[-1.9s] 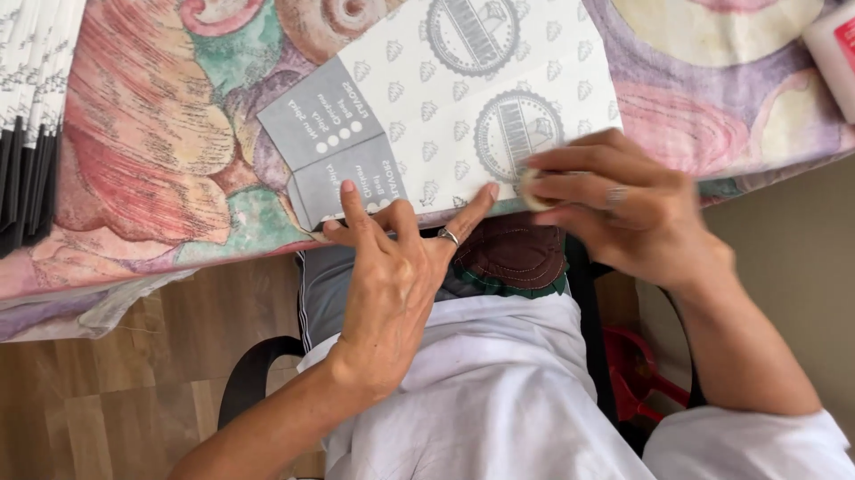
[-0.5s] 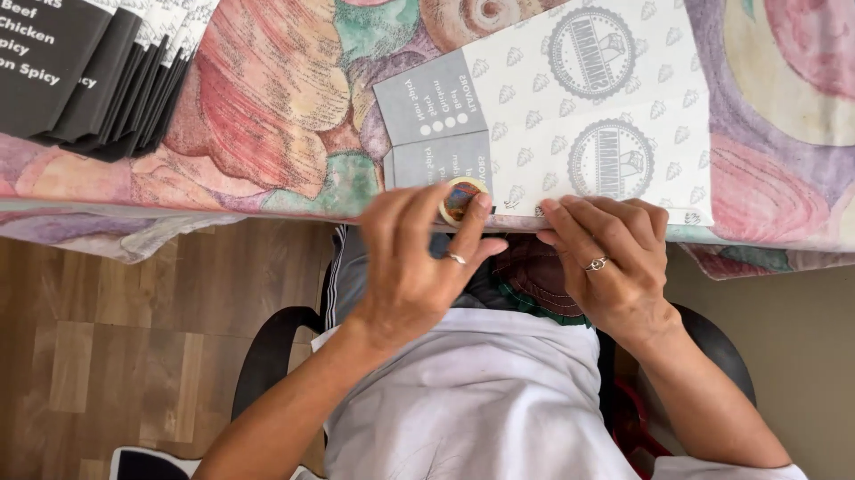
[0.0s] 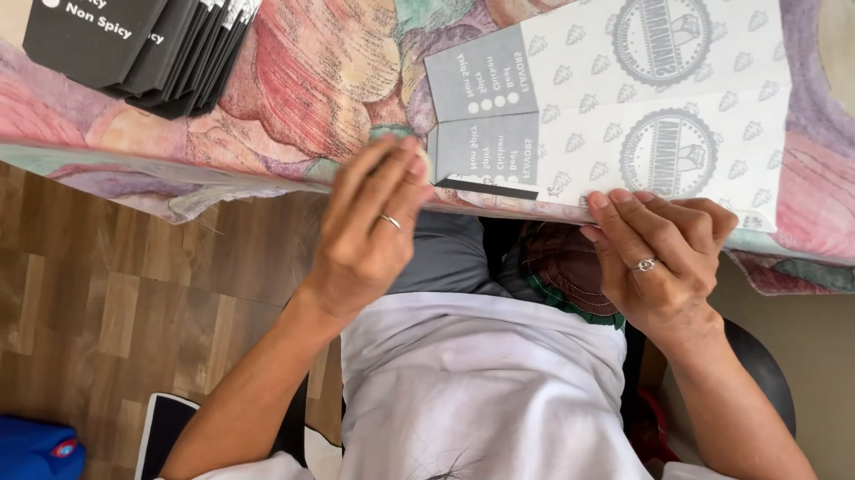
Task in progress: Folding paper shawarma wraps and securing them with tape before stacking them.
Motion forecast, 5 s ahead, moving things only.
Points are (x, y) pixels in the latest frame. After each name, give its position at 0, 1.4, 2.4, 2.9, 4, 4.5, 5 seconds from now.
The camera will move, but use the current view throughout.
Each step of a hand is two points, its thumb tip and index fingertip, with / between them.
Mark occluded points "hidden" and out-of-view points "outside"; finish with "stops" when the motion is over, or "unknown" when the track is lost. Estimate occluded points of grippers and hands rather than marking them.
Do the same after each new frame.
black and white paper shawarma wrapper: (615, 113) (629, 119) (636, 158) (633, 161) (626, 164) stops
small round jar with cream lid: (418, 165) (340, 108) stops
left hand: (432, 186)/(425, 167) (556, 142)/(507, 8) (548, 202)/(556, 190) (551, 205)/(547, 197) (508, 184)/(517, 195) (509, 184)/(513, 196) (522, 189)/(513, 208)
right hand: (588, 218)/(594, 204) (598, 219)/(597, 206) (607, 232)/(596, 210) (664, 216)/(646, 208) (700, 215)/(690, 218) (708, 224)/(705, 216) (700, 213)/(711, 217)

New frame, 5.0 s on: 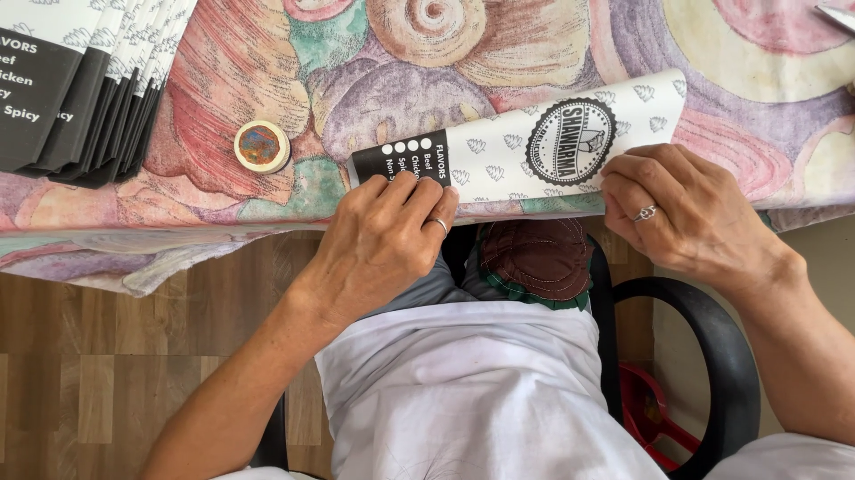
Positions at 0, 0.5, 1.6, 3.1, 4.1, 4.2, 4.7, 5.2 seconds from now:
small round jar with cream lid: (262, 147) (262, 147) (262, 147) hidden (732, 101) stops
left hand: (438, 190)/(434, 210) (436, 188)/(439, 223) (455, 204)/(507, 185) (460, 204)/(518, 188) (447, 200)/(527, 181) (449, 199)/(527, 179) (483, 201)/(530, 181) (513, 204)/(571, 181)
right hand: (605, 184)/(612, 185) (630, 188)/(630, 184) (600, 219)/(595, 190) (423, 163)/(402, 141) (720, 118)/(720, 108) (691, 143)/(689, 128) (650, 186)/(648, 178) (647, 183)/(649, 182)

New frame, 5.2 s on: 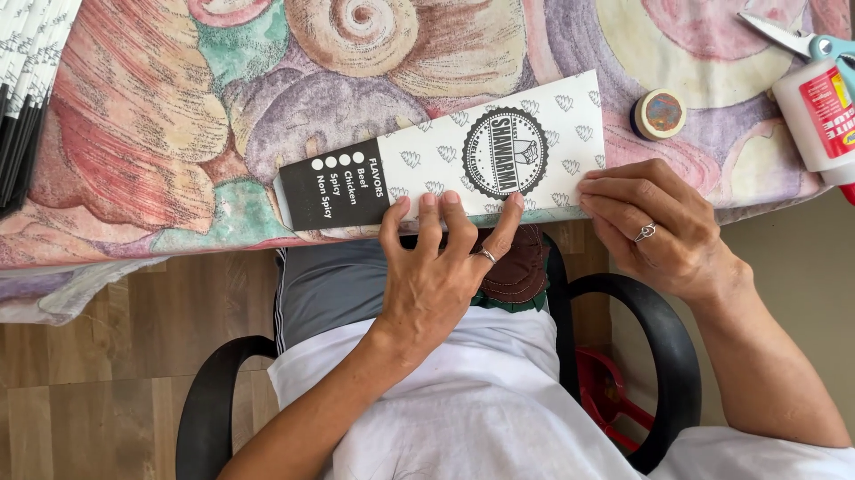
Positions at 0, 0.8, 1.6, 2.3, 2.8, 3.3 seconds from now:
black and white paper shawarma wrapper: (449, 165) (437, 169) (450, 163) (446, 178) (451, 173) (448, 193)
small round jar with cream lid: (657, 115) (441, 139) (612, 77) (395, 152) (483, 111) (649, 69)
left hand: (459, 220)/(513, 198) (453, 212)/(501, 202) (455, 218)/(508, 206) (456, 218)/(500, 203) (449, 211)/(498, 202) (456, 222)/(529, 211)
right hand: (586, 200)/(587, 199) (462, 164)/(441, 142) (611, 108)/(606, 72) (429, 172)/(410, 155) (511, 128)/(494, 110) (657, 83)/(655, 63)

